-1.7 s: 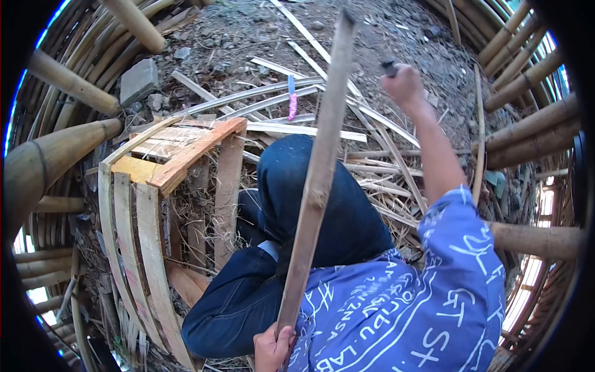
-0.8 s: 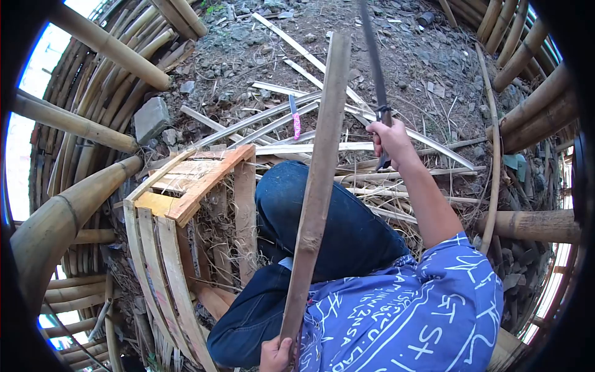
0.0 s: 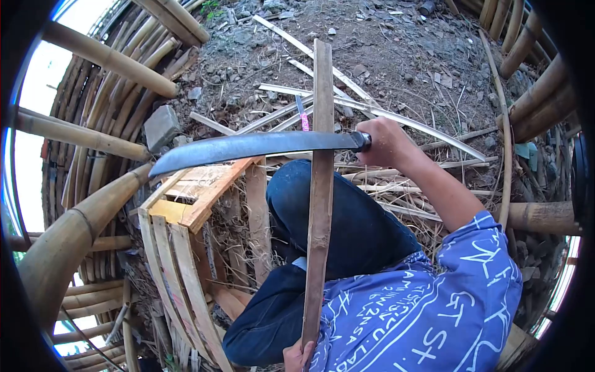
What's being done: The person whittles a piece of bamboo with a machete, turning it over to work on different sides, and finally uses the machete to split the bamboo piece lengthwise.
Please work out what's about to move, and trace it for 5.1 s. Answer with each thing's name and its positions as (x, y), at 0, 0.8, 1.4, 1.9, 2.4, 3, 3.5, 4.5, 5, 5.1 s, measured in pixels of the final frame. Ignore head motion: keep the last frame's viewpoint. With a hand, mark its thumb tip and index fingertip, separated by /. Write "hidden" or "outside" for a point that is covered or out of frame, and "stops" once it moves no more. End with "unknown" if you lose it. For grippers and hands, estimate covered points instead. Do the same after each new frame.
long flat bamboo slat: (320, 212) (318, 217) (317, 221) (304, 202) (303, 200) (322, 180) (324, 183) (300, 198) (279, 199) (279, 197)
machete with a dark handle: (274, 143) (309, 39) (361, 111) (382, 124) (376, 100) (237, 133) (255, 121) (247, 186) (232, 178) (247, 144)
right hand: (363, 145)/(367, 140) (364, 81)/(368, 82) (352, 151)/(356, 157) (359, 154)/(361, 160) (355, 146)/(356, 153) (343, 164)/(345, 158) (357, 165)/(362, 161) (331, 150)/(331, 139) (317, 145)/(318, 134) (329, 134)/(329, 125)

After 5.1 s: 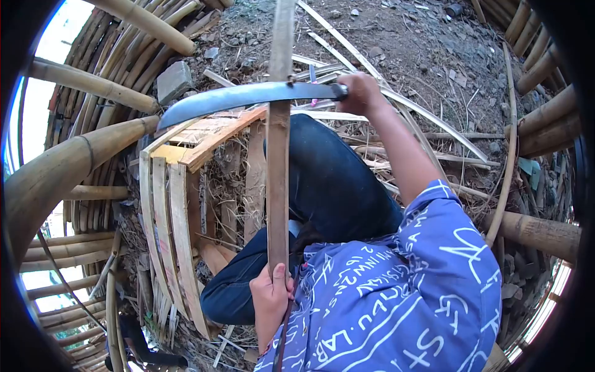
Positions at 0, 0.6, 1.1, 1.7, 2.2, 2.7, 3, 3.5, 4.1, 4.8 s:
long flat bamboo slat: (278, 144) (280, 144) (283, 146) (312, 147) (319, 146) (294, 138) (292, 135) (300, 135) (313, 141) (291, 145)
machete with a dark handle: (256, 94) (262, 100) (282, 96) (328, 102) (286, 109) (418, 49) (369, 48) (236, 80) (251, 95) (411, 39)
left hand: (281, 259)/(287, 271) (277, 260)/(284, 273) (271, 259)/(278, 271) (283, 260)/(289, 273) (290, 259)/(295, 269) (272, 262)/(279, 273) (279, 262)/(289, 266) (284, 266)/(292, 273) (292, 265)/(296, 279) (273, 272)/(279, 283)
right hand: (336, 96)/(336, 88) (344, 89)/(345, 80) (357, 97)/(360, 90) (390, 105)/(394, 102) (372, 92)/(376, 90) (414, 103)/(419, 113) (345, 109)/(352, 119) (331, 119)/(338, 113) (344, 103)/(348, 98) (400, 90)/(405, 102)

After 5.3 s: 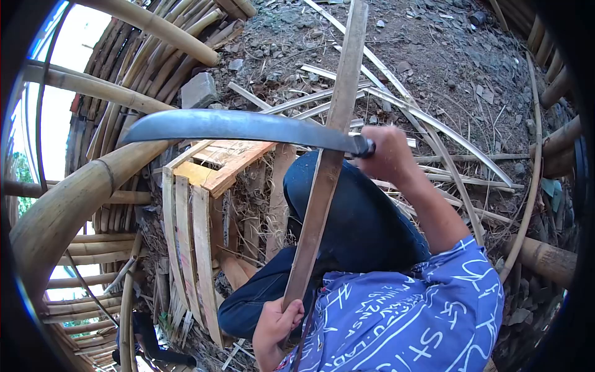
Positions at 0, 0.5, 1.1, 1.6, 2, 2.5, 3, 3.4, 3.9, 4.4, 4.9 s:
long flat bamboo slat: (327, 172) (306, 184) (310, 162) (351, 171) (363, 179) (364, 190) (362, 200) (352, 219) (338, 212) (338, 205) (347, 207)
machete with a dark handle: (256, 126) (434, 44) (372, 134) (282, 122) (377, 72) (351, 61) (358, 46) (422, 64) (404, 98) (412, 148) (320, 127)
left hand: (299, 299)/(302, 309) (282, 313)/(286, 322) (287, 289)/(288, 299) (311, 301)/(308, 308) (313, 301)/(308, 309) (315, 311)/(311, 319) (309, 321)/(310, 322) (281, 339)/(283, 343) (274, 325)/(278, 331) (290, 317)/(293, 327) (296, 317)/(293, 329)
right hand: (363, 143)/(367, 142) (426, 92)/(430, 102) (364, 151)/(372, 153) (387, 127)/(393, 127) (406, 138)/(411, 139) (409, 105)/(415, 104) (416, 87)/(424, 88) (442, 97)/(450, 99) (402, 153)/(407, 160) (403, 157)/(411, 162) (404, 132)/(409, 129)

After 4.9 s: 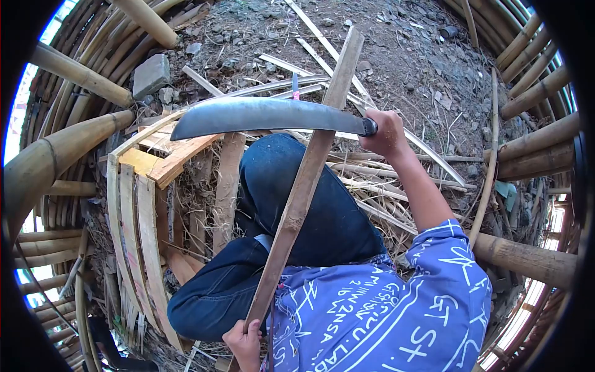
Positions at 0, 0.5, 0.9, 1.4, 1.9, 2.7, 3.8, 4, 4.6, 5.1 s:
long flat bamboo slat: (300, 200) (295, 207) (280, 199) (273, 204) (277, 210) (283, 211) (268, 195) (267, 192) (309, 184) (312, 187)
machete with a dark handle: (277, 114) (393, 55) (300, 78) (277, 160) (268, 167) (293, 158) (391, 86) (377, 79) (246, 138) (382, 60)
left hand: (255, 317)/(253, 330) (238, 330)/(238, 337) (237, 325)/(240, 333) (237, 322)/(241, 334) (238, 321)/(238, 337) (241, 322)/(238, 337) (247, 329)/(237, 332) (266, 319)/(246, 320) (270, 307)/(260, 301) (269, 317)/(262, 311)
right hand: (364, 126)/(370, 124) (390, 110)/(392, 115) (375, 128)/(381, 130) (368, 138)/(375, 132) (358, 142)/(365, 136) (365, 124)/(370, 117) (386, 139)/(389, 139) (359, 141)/(368, 145) (355, 172)/(358, 165) (391, 104)/(395, 108)

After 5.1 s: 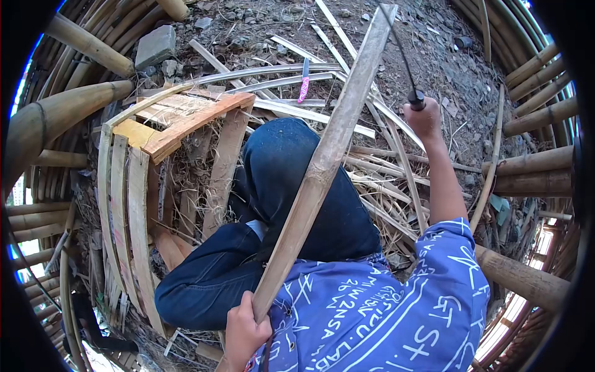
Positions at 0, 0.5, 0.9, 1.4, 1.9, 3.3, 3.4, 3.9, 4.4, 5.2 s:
long flat bamboo slat: (319, 177) (316, 172) (319, 173) (316, 180) (306, 181) (283, 183) (284, 183) (300, 201) (289, 193) (287, 194)
machete with a dark handle: (403, 58) (295, 110) (303, 110) (356, 66) (416, 76) (376, 106) (296, 80) (392, 62) (336, 70) (407, 89)
left hand: (262, 310)/(255, 304) (257, 306)/(249, 299) (263, 309)/(252, 306) (259, 316)/(246, 311) (250, 319)/(236, 298) (231, 320)/(214, 303) (232, 320)/(216, 303) (226, 334)/(216, 330) (211, 327)/(206, 320) (228, 317)/(203, 324)
right hand: (407, 103)/(409, 108) (388, 155)/(393, 150) (392, 134)/(396, 127) (405, 111)/(407, 111) (400, 133)/(403, 139) (385, 143)/(389, 144) (378, 147)/(382, 146) (408, 105)/(411, 109) (400, 121)/(403, 122) (389, 135)/(392, 142)

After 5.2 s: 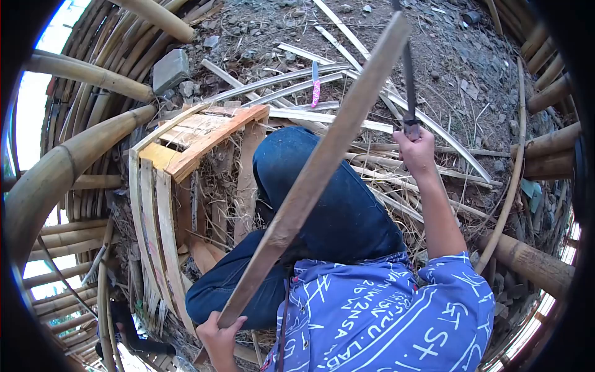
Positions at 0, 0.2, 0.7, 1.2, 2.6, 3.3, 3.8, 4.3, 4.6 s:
long flat bamboo slat: (302, 200) (354, 197) (319, 174) (319, 184) (320, 190) (316, 197) (321, 207) stops
machete with a dark handle: (409, 79) (439, 97) (399, 114) (269, 136) (336, 89) (315, 101) (387, 68) (308, 109) (392, 83)
left hand: (246, 316)/(223, 322) (263, 311)/(244, 316) (272, 292)/(251, 297) (281, 284)/(259, 297) (283, 289)/(256, 303) (280, 285)/(255, 299) (266, 300)/(242, 311) (264, 291)/(237, 305) (255, 298)/(232, 308)
right hand: (397, 131)/(402, 137) (406, 127)/(412, 134) (398, 151)/(406, 158) (373, 162)/(380, 154) (373, 166)/(385, 162) (373, 176)/(386, 173) (413, 116)/(424, 127) (363, 162)/(382, 172) (405, 114)/(414, 135)

